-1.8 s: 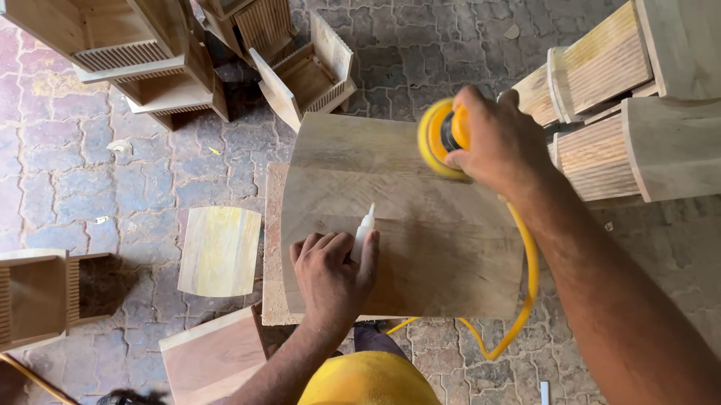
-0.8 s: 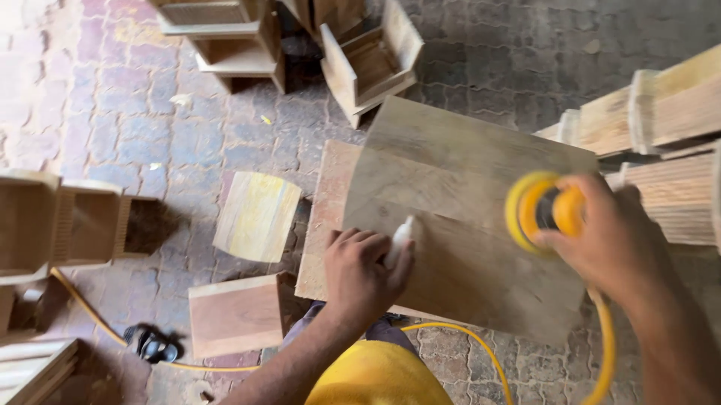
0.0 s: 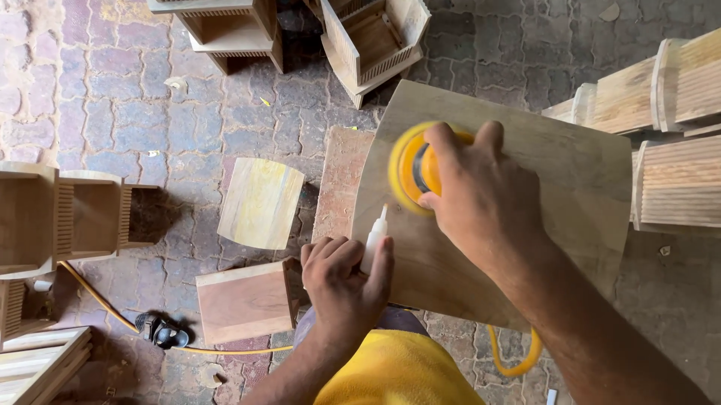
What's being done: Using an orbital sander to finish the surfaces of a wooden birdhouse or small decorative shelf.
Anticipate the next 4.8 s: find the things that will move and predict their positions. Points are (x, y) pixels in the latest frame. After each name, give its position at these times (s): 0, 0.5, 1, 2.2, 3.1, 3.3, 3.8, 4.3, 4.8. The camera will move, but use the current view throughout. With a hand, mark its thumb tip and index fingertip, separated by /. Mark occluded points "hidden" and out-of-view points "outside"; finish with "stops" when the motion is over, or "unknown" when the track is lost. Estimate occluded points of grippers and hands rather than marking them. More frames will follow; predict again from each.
yellow orbital sander with air hose: (426, 168) (498, 194) (571, 226) (385, 176) (368, 165) (391, 105) (339, 242) (371, 126) (589, 202)
small white glue bottle: (375, 239) (380, 238) (383, 233) (329, 266) (331, 267) (337, 270) (280, 269) (300, 241) (323, 252)
wooden shelf unit with wide curved-edge panel: (490, 205) (498, 217) (484, 221) (488, 218) (492, 215) (493, 233) (482, 212) (490, 220) (490, 229)
left hand: (388, 243)/(362, 274) (389, 244)/(370, 270) (390, 240)/(376, 259) (363, 253)/(341, 276) (364, 255)/(342, 277) (367, 256)/(347, 276) (304, 246)/(319, 243) (329, 223)/(327, 242) (365, 240)/(340, 260)
right hand: (421, 200)/(443, 140) (487, 225)/(519, 162) (553, 254)/(598, 195) (384, 207)/(397, 151) (368, 194)/(376, 123) (390, 137)/(400, 59) (350, 267)/(339, 228) (385, 165)/(377, 101) (570, 237)/(606, 173)

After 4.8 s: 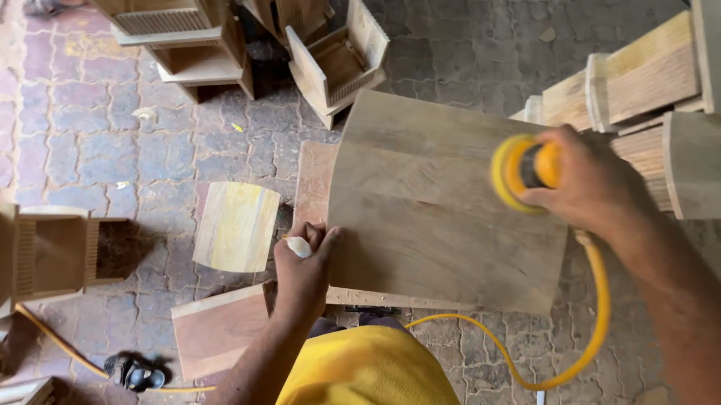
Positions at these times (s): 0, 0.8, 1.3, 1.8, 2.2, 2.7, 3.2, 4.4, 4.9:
yellow orbital sander with air hose: (527, 171) (527, 262) (524, 221) (392, 170) (408, 145) (353, 160) (560, 140) (519, 241) (415, 158)
small white glue bottle: (299, 246) (376, 222) (371, 213) (305, 252) (313, 250) (312, 245) (328, 238) (313, 221) (291, 270)
wooden shelf unit with wide curved-edge panel: (448, 205) (449, 201) (448, 201) (451, 197) (451, 196) (454, 194) (454, 204) (407, 226) (404, 235)
left hand: (338, 230)/(315, 252) (389, 221)/(367, 236) (380, 215)/(363, 227) (333, 233)/(325, 249) (345, 238)/(325, 261) (344, 234)/(325, 256) (348, 224)/(331, 228) (336, 212)/(318, 212) (325, 250)/(299, 273)
right hand: (516, 203)/(536, 144) (518, 288)/(546, 233) (511, 246)/(539, 191) (387, 198)/(401, 134) (400, 181)/(415, 123) (356, 182)/(365, 114) (544, 156)/(573, 114) (516, 261)/(529, 220) (421, 178)/(433, 125)

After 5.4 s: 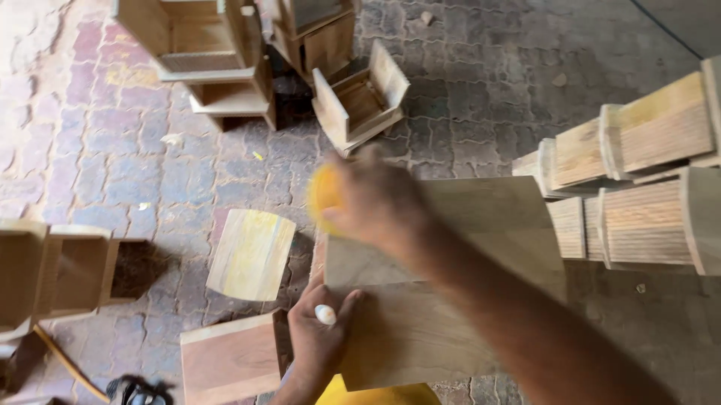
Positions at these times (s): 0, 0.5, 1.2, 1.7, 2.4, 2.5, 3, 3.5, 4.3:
yellow orbital sander with air hose: (333, 196) (524, 220) (544, 264) (525, 337) (403, 214) (400, 209) (412, 190) (384, 199) (513, 259)
small white glue bottle: (326, 315) (314, 295) (328, 220) (389, 224) (338, 209) (334, 209) (299, 304) (299, 337) (294, 334)
wooden shelf unit with wide curved-edge panel: (442, 281) (445, 278) (434, 263) (434, 271) (440, 281) (439, 280) (437, 282) (437, 275) (435, 267)
left hand: (357, 295)/(333, 313) (345, 280)/(327, 299) (330, 237)/(335, 228) (401, 234)/(380, 226) (343, 218)/(340, 215) (341, 219)/(339, 217) (332, 285)/(318, 297) (341, 324)/(314, 343) (337, 320)/(309, 341)
right hand: (334, 216)/(346, 155) (509, 226)/(539, 190) (527, 279)/(560, 239) (508, 358)/(541, 306) (398, 236)/(420, 179) (393, 228)/(417, 170) (399, 214)/(425, 161) (377, 219)/(397, 156) (502, 277)/(535, 231)

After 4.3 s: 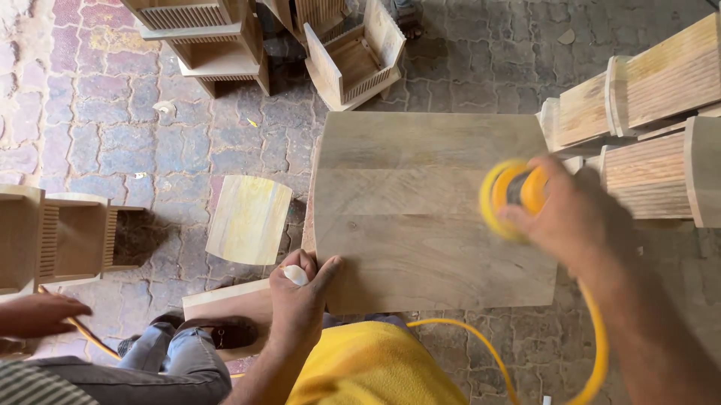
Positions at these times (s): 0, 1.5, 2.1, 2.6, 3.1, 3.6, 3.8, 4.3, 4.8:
yellow orbital sander with air hose: (514, 197) (343, 136) (547, 150) (316, 219) (550, 231) (428, 252) (454, 226) (426, 216) (431, 213)
small white glue bottle: (295, 275) (295, 273) (291, 273) (284, 274) (276, 260) (280, 250) (277, 244) (278, 241) (281, 238)
left hand: (337, 262)/(310, 282) (336, 262)/(309, 280) (332, 261)/(305, 279) (291, 250)/(312, 242) (315, 247)/(293, 266) (320, 240)/(297, 261) (317, 231)/(295, 254) (319, 229)/(299, 250) (319, 226)/(299, 248)
right hand: (503, 214)/(537, 169) (341, 161)/(349, 91) (528, 160)/(565, 124) (315, 251)/(318, 188) (525, 248)/(561, 203) (417, 279)/(454, 226) (445, 241)/(485, 204) (421, 230)/(456, 184) (424, 229)/(463, 182)

